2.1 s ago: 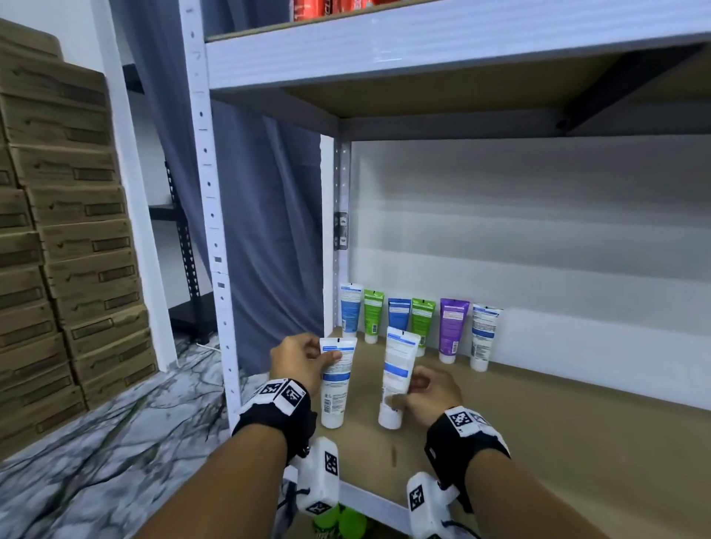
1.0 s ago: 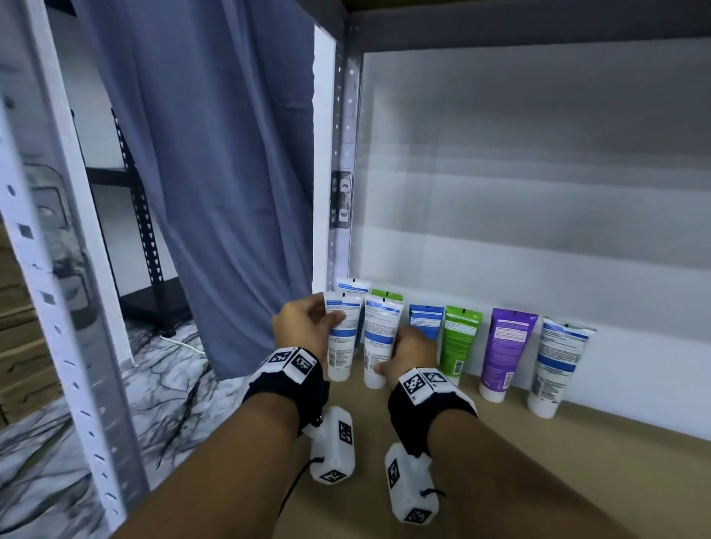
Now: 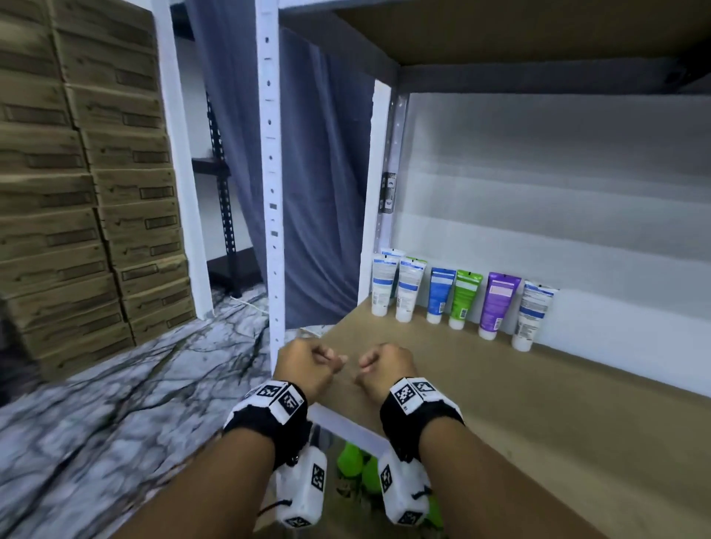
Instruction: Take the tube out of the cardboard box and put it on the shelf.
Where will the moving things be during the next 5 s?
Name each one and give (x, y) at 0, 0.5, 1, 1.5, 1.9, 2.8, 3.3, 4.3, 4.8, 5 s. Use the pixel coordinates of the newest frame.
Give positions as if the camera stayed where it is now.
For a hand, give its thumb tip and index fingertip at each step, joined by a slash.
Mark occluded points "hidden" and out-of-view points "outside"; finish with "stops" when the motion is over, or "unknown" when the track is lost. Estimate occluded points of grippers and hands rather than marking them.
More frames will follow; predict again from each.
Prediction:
dark blue tube: hidden hidden hidden hidden outside (223, 517) (289, 402) (421, 344) (432, 315) (433, 309)
light blue and white tube: hidden hidden outside outside outside (277, 497) (339, 386) (467, 351) (459, 321) (461, 315)
left hand: (348, 355)/(333, 361) outside outside outside outside (223, 517)/(204, 513) (291, 392)/(270, 383) (415, 337)/(415, 325) (418, 309)/(430, 297) (422, 302)/(429, 288)
right hand: (362, 372)/(362, 368) outside outside outside outside (281, 522)/(296, 514) (352, 420)/(361, 406) (460, 379)/(464, 356) (462, 332)/(465, 325) (462, 322)/(464, 319)

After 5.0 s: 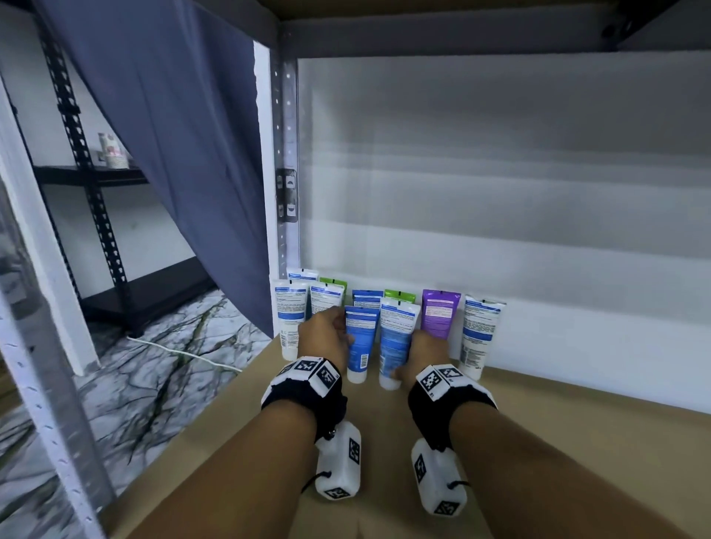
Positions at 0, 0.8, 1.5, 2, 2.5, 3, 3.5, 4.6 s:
white tube with blue stripe: hidden hidden hidden hidden hidden hidden outside (282, 498)
left hand: (343, 338)/(350, 317) (325, 358)/(333, 350) outside outside outside outside outside outside
right hand: (397, 356)/(400, 351) (389, 391)/(402, 375) outside outside outside outside outside outside

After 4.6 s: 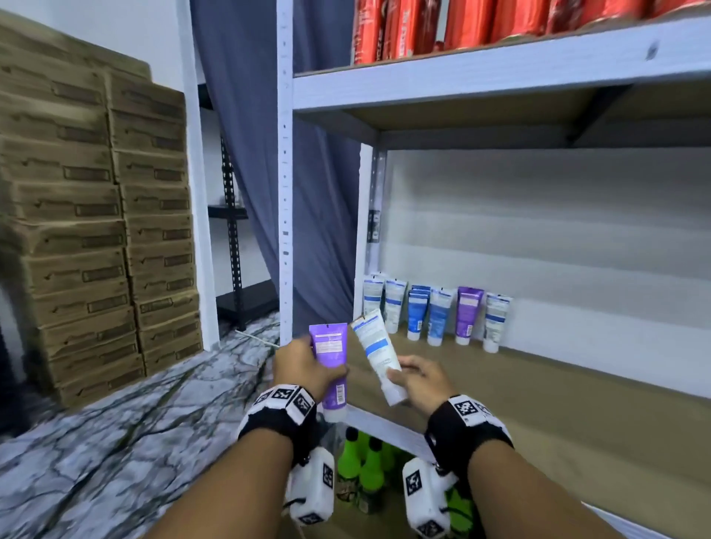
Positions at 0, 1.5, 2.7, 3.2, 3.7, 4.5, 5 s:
purple tube: (331, 369) (466, 325) stops
white tube with blue stripe: (379, 356) (497, 334) (495, 326) stops
left hand: (344, 372)/(327, 359) (482, 331)/(461, 313) (455, 344)/(436, 339) (339, 410)/(326, 413) outside outside outside
right hand: (385, 378)/(383, 368) (491, 351)/(499, 340) (475, 362)/(482, 355) (358, 416)/(352, 412) outside outside unknown

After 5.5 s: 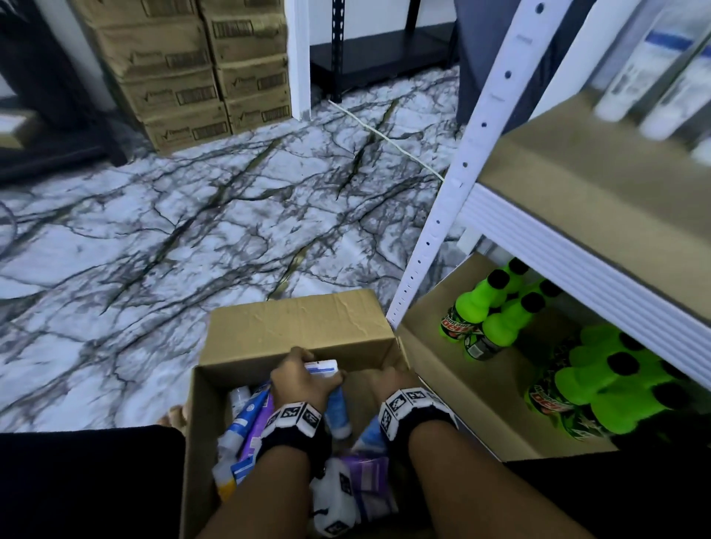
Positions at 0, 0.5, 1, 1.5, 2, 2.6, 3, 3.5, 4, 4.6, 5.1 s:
light blue and white tube: (331, 398) (340, 326) outside outside outside outside outside outside outside stops
light blue and white tube: (371, 438) (412, 359) outside outside outside outside outside outside outside stops
left hand: (345, 371)/(317, 362) (373, 308)/(333, 313) outside unknown
right hand: (381, 381)/(385, 377) (438, 376)/(448, 355) (706, 317)/outside outside outside outside outside outside outside outside (410, 352)/(414, 344)

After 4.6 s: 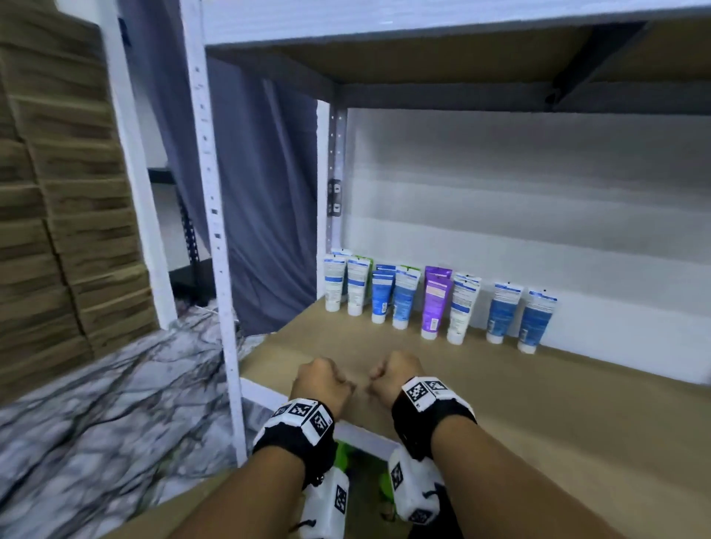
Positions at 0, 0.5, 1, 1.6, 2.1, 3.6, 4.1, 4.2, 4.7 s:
dark blue tube: hidden hidden outside outside outside (400, 334) (471, 341) (477, 340) (493, 330)
purple tube: hidden outside outside outside outside (455, 322) (517, 351) (520, 350) (527, 343)
left hand: (353, 383)/(342, 384) (169, 529)/(161, 530) outside outside outside (397, 330)/(397, 322) (466, 338)/(467, 335) (473, 337)/(477, 332) (485, 323)/(490, 316)
right hand: (368, 386)/(372, 385) (219, 509)/(223, 501) outside outside outside (450, 351)/(459, 343) (510, 380)/(517, 363) (511, 375)/(520, 363) (520, 357)/(530, 351)

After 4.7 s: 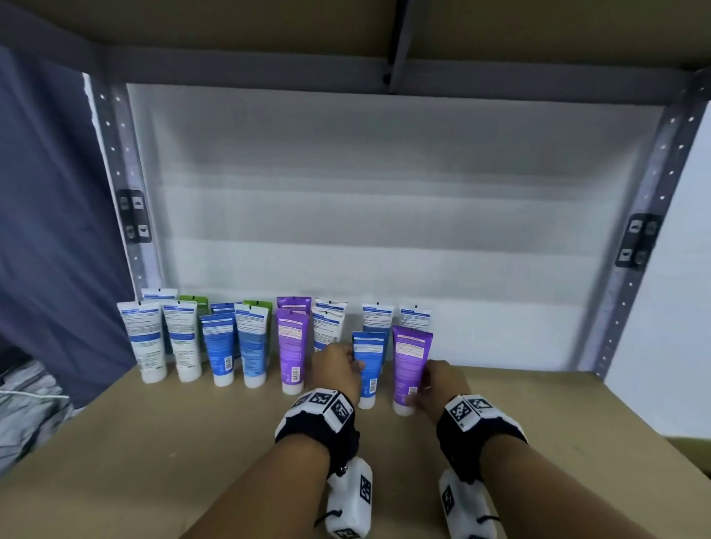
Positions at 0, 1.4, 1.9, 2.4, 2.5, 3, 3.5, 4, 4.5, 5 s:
purple tube: (409, 369) (412, 343) stops
left hand: (356, 360)/(362, 349) (214, 475)/(209, 476) outside outside outside outside outside outside outside outside
right hand: (401, 395)/(412, 382) (273, 484)/(286, 461) outside outside outside outside outside outside outside outside

